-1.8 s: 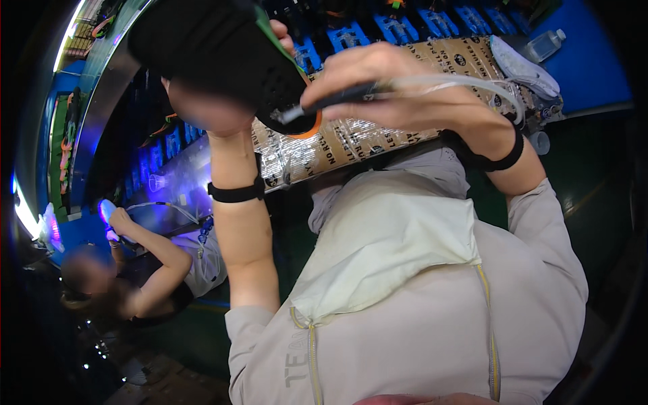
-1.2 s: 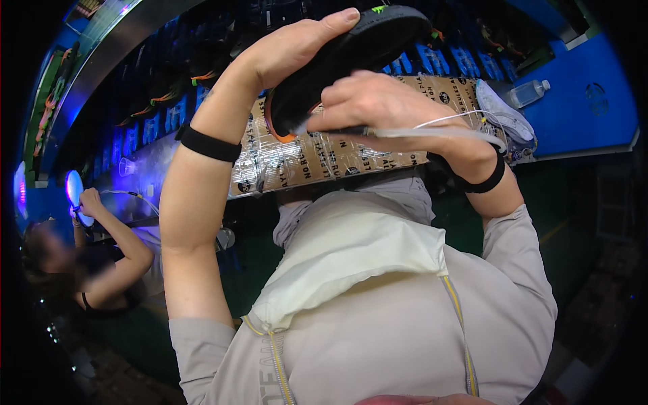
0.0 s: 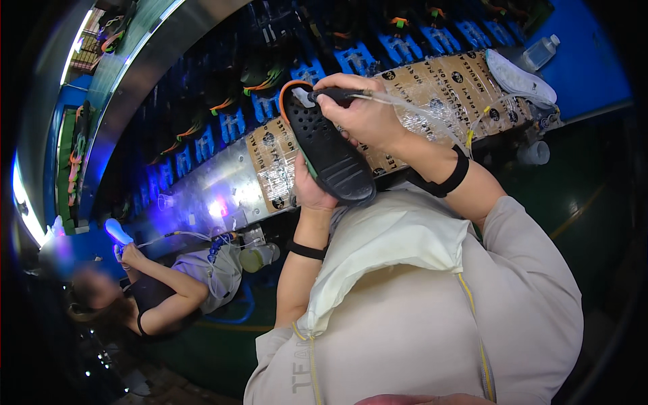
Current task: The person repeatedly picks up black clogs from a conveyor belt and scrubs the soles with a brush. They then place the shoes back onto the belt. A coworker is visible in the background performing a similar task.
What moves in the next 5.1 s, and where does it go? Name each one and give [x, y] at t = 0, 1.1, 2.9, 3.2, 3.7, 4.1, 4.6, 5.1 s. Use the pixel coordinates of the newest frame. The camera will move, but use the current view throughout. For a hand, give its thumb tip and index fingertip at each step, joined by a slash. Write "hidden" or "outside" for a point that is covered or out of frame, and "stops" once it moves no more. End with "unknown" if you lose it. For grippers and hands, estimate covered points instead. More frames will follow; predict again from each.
black brush with feed tube: [332, 95] [310, 143] [357, 157] [355, 148] [361, 155] [375, 97] [370, 142] [374, 116]
black sole with orange-green trim: [326, 145] [296, 145] [249, 107] [295, 100] [319, 100] [327, 110] [311, 116] [298, 108]
left hand: [297, 149]/[326, 128] [269, 151]/[298, 116] [198, 124]/[265, 70] [246, 81]/[308, 61] [273, 76]/[294, 68] [292, 96]/[335, 92] [279, 118]/[309, 105] [284, 120]/[288, 100]
right hand: [321, 101]/[319, 93] [301, 155]/[288, 144] [347, 185]/[321, 176] [356, 175]/[333, 163] [359, 178]/[334, 167] [365, 112]/[355, 101] [364, 149]/[352, 133] [368, 114]/[364, 110]

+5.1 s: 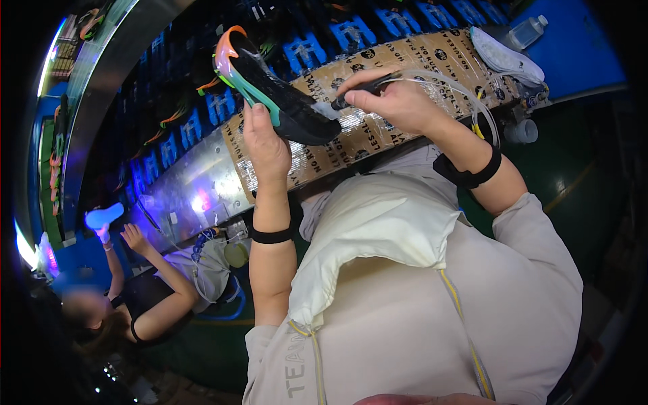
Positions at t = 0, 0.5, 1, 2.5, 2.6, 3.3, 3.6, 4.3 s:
black brush with feed tube: [354, 94] [377, 70] [382, 79] [380, 81] [381, 80] [390, 55] [367, 66] [296, 81]
black sole with orange-green trim: [273, 91] [263, 104] [303, 41] outside outside hidden hidden hidden
black sole with orange-green trim: hidden hidden hidden [77, 85] [78, 84] [218, 132] [274, 120] [301, 121]
left hand: [259, 104]/[262, 83] [232, 120]/[265, 91] [223, 30]/[325, 18] [66, 111]/[69, 131] [67, 112]/[71, 135] [173, 125]/[171, 110] [274, 126]/[276, 115] [253, 119]/[287, 89]
right hand: [348, 92]/[344, 89] [369, 74]/[365, 62] [378, 83]/[377, 71] [376, 86]/[374, 72] [376, 86]/[375, 72] [393, 56]/[385, 50] [368, 68]/[358, 60] [287, 87]/[280, 81]

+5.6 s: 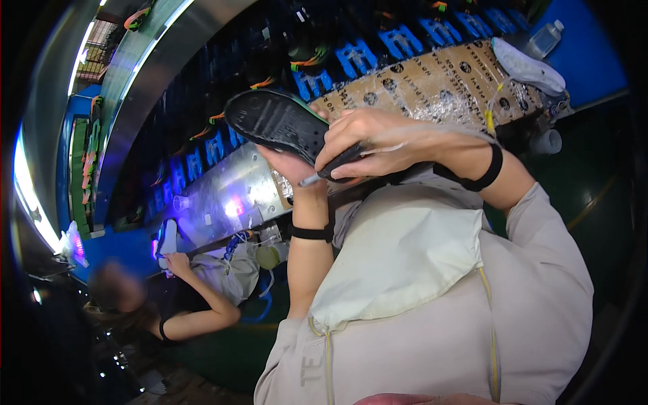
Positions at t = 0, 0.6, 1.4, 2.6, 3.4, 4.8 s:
black brush with feed tube: [337, 163] [353, 162] [359, 152] [328, 114] [312, 99] [346, 161]
black sole with orange-green trim: [289, 130] [243, 121] [321, 75] [332, 135] [313, 137] [234, 124]
left hand: [255, 135]/[293, 102] [191, 143]/[248, 80] [269, 39]/[300, 32] [304, 146]/[328, 122] [286, 150]/[309, 117] [212, 154]/[244, 96]
right hand: [340, 171]/[326, 168] [347, 184]/[325, 174] [360, 166]/[338, 158] [321, 121]/[318, 110] [306, 116]/[293, 99] [339, 191]/[313, 179]

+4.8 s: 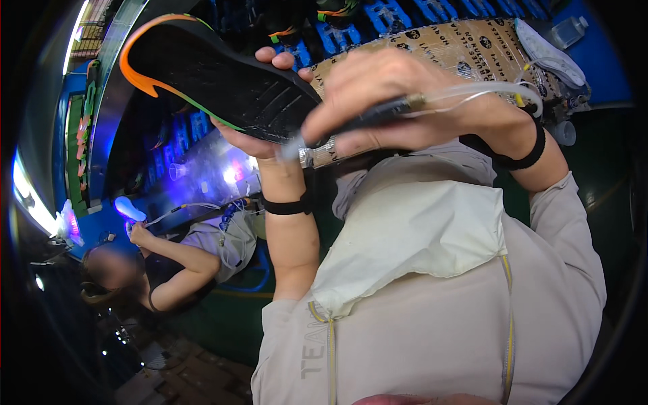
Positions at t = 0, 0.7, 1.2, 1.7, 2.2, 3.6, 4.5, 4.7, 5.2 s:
black brush with feed tube: [354, 122] [387, 132] [394, 128] [381, 10] [386, 54] [430, 71] [429, 65] [428, 59] [389, 53]
black sole with orange-green trim: [225, 81] [306, 52] [331, 50] [342, 73] [318, 65] hidden hidden hidden hidden
black sole with orange-green trim: hidden hidden hidden hidden hidden hidden [93, 102] [97, 97] [312, 93]
left hand: [200, 117]/[237, 50] [247, 34]/[319, 15] [290, 27]/[318, 24] [295, 75]/[351, 59] [297, 79]/[316, 60] [122, 3]/[115, 5] [97, 102]/[91, 113] [100, 102]/[102, 99] [262, 102]/[295, 67]
right hand: [344, 157]/[314, 141] [383, 147]/[355, 136] [389, 144]/[361, 137] [376, 21]/[364, 0] [375, 61]/[368, 54] [427, 76]/[423, 63] [427, 70]/[422, 60] [420, 61]/[414, 52] [387, 57]/[376, 50]

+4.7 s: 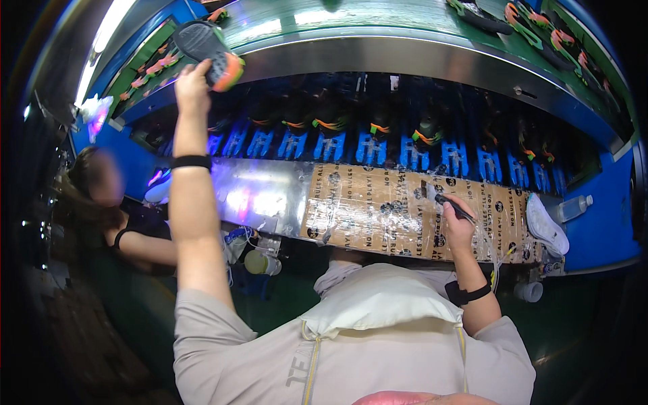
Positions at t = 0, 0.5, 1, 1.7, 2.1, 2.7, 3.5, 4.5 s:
black brush with feed tube: [451, 206] [430, 193] [400, 185] [390, 190] [405, 188] [394, 200] [403, 193] [430, 192]
black sole with orange-green trim: [208, 54] [361, 190] [386, 209] [381, 211] [369, 201] [338, 162] [401, 140] [345, 224]
left hand: [207, 60]/[208, 59] [324, 172]/[361, 163] [351, 181]/[385, 175] [348, 184]/[383, 177] [332, 173]/[367, 163] [291, 147]/[352, 132] [380, 92]/[412, 108] [324, 200]/[357, 215]
right hand: [445, 204]/[444, 196] [428, 195]/[423, 186] [392, 185]/[388, 177] [391, 194]/[386, 181] [392, 207]/[385, 193] [385, 217]/[378, 202] [399, 208]/[390, 193] [422, 194]/[419, 187]

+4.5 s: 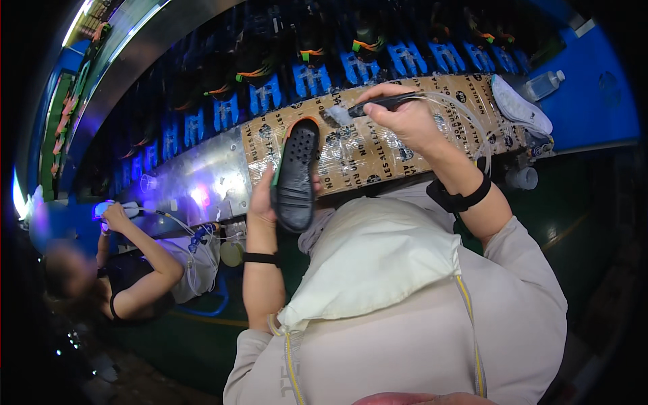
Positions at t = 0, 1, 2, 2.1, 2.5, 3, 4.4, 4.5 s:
black brush with feed tube: [373, 104] [307, 101] [312, 179] [312, 146] [335, 194] [350, 162] [435, 94] [450, 87]
black sole with orange-green trim: [297, 174] [311, 143] [248, 124] [246, 119] [224, 100] [270, 89] [309, 99] [305, 83]
left hand: [264, 160]/[305, 160] [280, 139]/[309, 114] [226, 136]/[264, 99] [217, 133]/[257, 94] [188, 115]/[243, 70] [213, 70]/[294, 50] [266, 89]/[323, 80] [262, 69]/[331, 62]
right hand: [364, 110]/[357, 103] [299, 118]/[291, 102] [312, 188]/[295, 180] [313, 185]/[293, 172] [328, 201]/[307, 190] [342, 183]/[319, 170] [432, 114]/[421, 83] [454, 104]/[443, 72]

